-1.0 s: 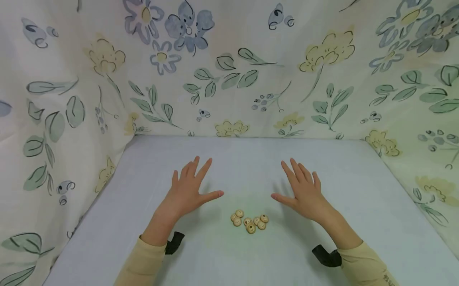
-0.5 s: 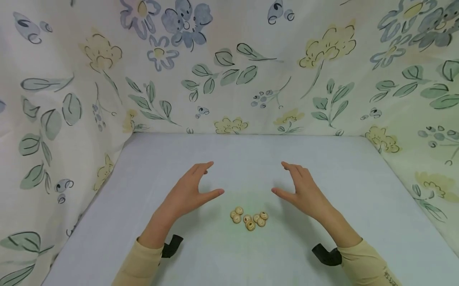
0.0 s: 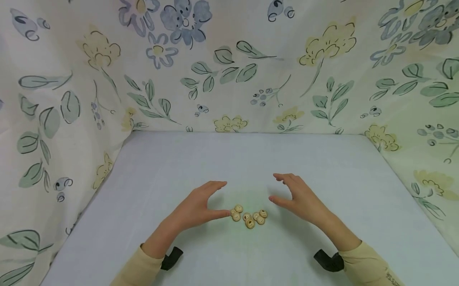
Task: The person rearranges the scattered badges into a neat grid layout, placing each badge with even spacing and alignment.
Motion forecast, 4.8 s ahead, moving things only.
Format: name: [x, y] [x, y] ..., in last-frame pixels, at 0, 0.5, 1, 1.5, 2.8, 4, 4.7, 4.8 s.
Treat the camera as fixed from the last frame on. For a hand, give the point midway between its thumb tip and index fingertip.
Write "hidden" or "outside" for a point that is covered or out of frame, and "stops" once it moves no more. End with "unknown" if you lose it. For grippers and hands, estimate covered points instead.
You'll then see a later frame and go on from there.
round wooden badge: [263, 214] [263, 214] [263, 214] [263, 214] [262, 214] [244, 179] [227, 160] [226, 159]
left hand: [228, 199] [235, 217] [237, 219] stops
right hand: [272, 188] [269, 203] [265, 215] [264, 216] [261, 216] [244, 182] [227, 162] [226, 161]

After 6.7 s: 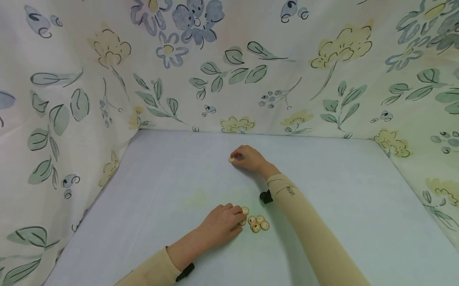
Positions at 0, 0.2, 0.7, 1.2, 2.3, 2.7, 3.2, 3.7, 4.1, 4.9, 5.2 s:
round wooden badge: [265, 226] [265, 226] [265, 226] [265, 226] [265, 226] [266, 224] [267, 224] [267, 226] [268, 226] [268, 209] [266, 190]
right hand: [231, 160] [232, 161] [244, 160] [257, 164] [267, 223] [265, 229] [266, 228] [267, 230] [267, 230] [268, 211] [266, 193]

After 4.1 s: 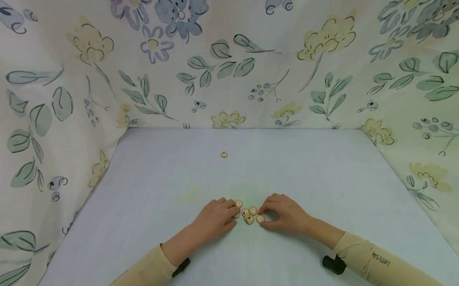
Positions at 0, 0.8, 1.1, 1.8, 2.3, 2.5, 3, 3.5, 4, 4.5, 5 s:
round wooden badge: [260, 218] [260, 201] [257, 183] [248, 160] [240, 155] stops
right hand: [259, 222] [260, 204] [258, 186] [248, 161] [241, 155] [241, 155] [242, 155] [241, 155] [242, 155] [250, 152] [260, 155]

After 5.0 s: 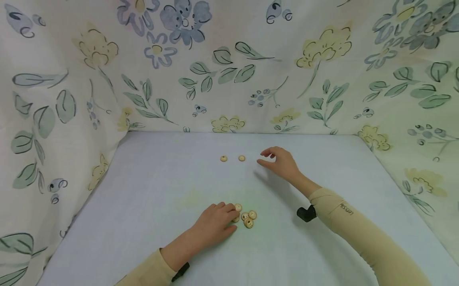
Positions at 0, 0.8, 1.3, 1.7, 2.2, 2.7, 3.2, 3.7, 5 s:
round wooden badge: [249, 223] [249, 223] [249, 223] [249, 223] [249, 222] [251, 225] [253, 228] [253, 228] [260, 194]
right hand: [260, 159] [265, 193] [260, 213] [256, 218] [251, 225] [251, 228] [254, 231] [253, 231] [260, 197]

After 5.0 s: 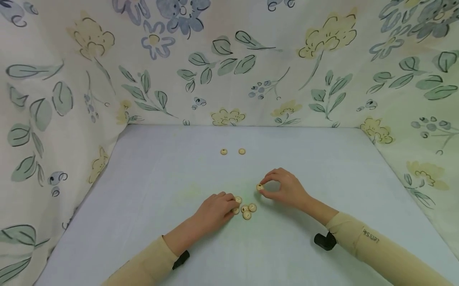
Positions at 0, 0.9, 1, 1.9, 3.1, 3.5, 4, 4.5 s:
round wooden badge: [260, 188] [258, 155] stops
right hand: [260, 191] [260, 157] [260, 156] [258, 154] [268, 153] [270, 172] [262, 204] [252, 216]

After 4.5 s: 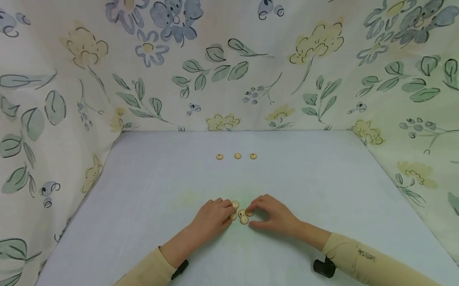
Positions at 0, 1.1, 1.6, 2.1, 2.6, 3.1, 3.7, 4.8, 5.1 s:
round wooden badge: [244, 219] [244, 220] [245, 223] [245, 223] [245, 216] [239, 179] [219, 168] stops
right hand: [249, 220] [244, 222] [245, 226] [245, 226] [246, 218] [239, 182] [219, 170] stops

